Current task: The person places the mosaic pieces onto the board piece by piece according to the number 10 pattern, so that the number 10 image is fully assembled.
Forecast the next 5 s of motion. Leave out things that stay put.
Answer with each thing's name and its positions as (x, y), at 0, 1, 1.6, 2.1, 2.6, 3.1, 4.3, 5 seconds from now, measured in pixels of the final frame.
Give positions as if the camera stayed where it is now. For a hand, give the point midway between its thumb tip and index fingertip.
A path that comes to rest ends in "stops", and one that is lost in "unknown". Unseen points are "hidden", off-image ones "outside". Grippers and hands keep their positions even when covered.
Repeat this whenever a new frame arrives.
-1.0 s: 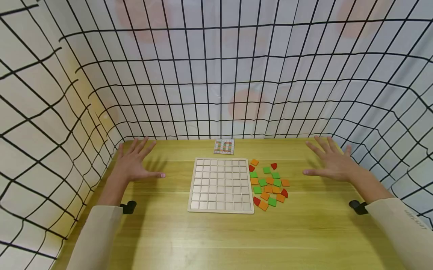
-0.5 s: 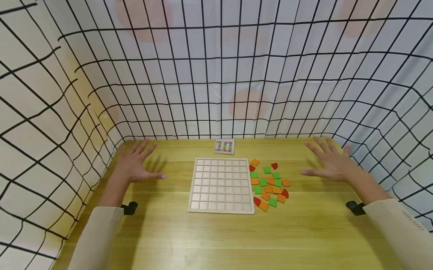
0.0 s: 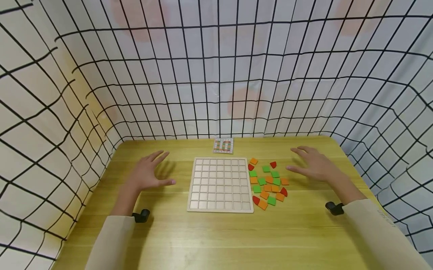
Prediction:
red quarter-circle tile: (273, 164) (273, 164) (273, 163) (272, 163) (265, 162) (251, 162) (235, 167) (234, 168)
left hand: (175, 166) (196, 188) (195, 191) unknown
right hand: (292, 158) (276, 165) (276, 164) (274, 164) (267, 163) (253, 164) (236, 167) (244, 166)

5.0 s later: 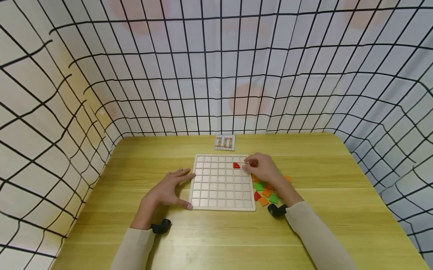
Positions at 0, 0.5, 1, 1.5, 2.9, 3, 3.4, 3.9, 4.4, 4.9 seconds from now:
orange square tile: (288, 178) (288, 178) (288, 178) (288, 178) (281, 175) (276, 172) (256, 165) (235, 163) (231, 164) (229, 165)
right hand: (246, 164) (263, 167) (283, 172) (292, 178) (284, 175) (280, 173) (260, 167) (239, 164) (234, 164) (232, 165)

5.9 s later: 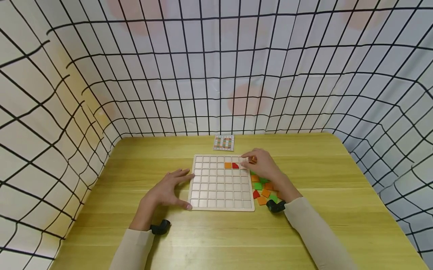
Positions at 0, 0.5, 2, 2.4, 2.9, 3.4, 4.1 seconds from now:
red quarter-circle tile: (251, 165) (251, 165) (260, 167) (257, 163) (244, 159) (227, 160) (221, 165)
right hand: (244, 161) (256, 164) (263, 168) (260, 164) (247, 159) (230, 162) (225, 165)

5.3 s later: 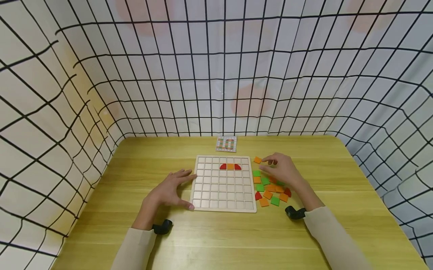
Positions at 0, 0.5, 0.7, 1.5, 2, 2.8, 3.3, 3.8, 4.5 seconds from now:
green square tile: (279, 174) (279, 174) (279, 174) (283, 174) (283, 174) (271, 170) (252, 169) (240, 173) (238, 173)
right hand: (263, 165) (280, 170) (284, 171) (286, 174) (287, 175) (273, 171) (255, 170) (244, 173) (242, 174)

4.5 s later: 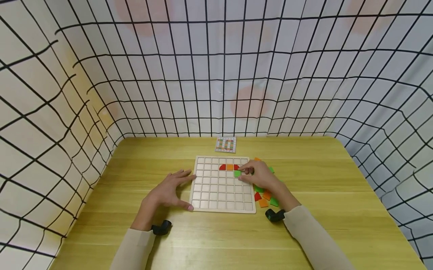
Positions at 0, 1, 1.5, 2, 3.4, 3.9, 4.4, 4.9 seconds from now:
green square tile: (271, 170) (270, 170) (270, 170) (273, 169) (269, 169) (253, 166) (232, 169) (223, 172)
right hand: (241, 174) (265, 168) (276, 169) (277, 168) (271, 169) (255, 167) (236, 170) (227, 172)

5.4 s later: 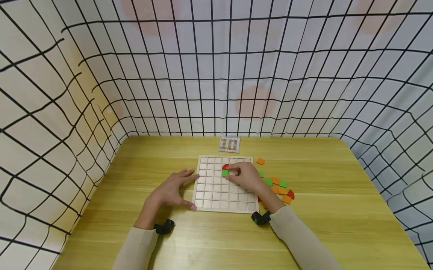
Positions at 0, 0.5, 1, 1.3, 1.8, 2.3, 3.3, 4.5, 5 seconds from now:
orange square tile: (260, 161) (260, 161) (260, 161) (260, 161) (260, 161) (261, 162) (248, 173) (241, 181) (241, 181)
right hand: (228, 173) (231, 171) (252, 164) (262, 163) (265, 162) (265, 162) (253, 175) (245, 181) (259, 177)

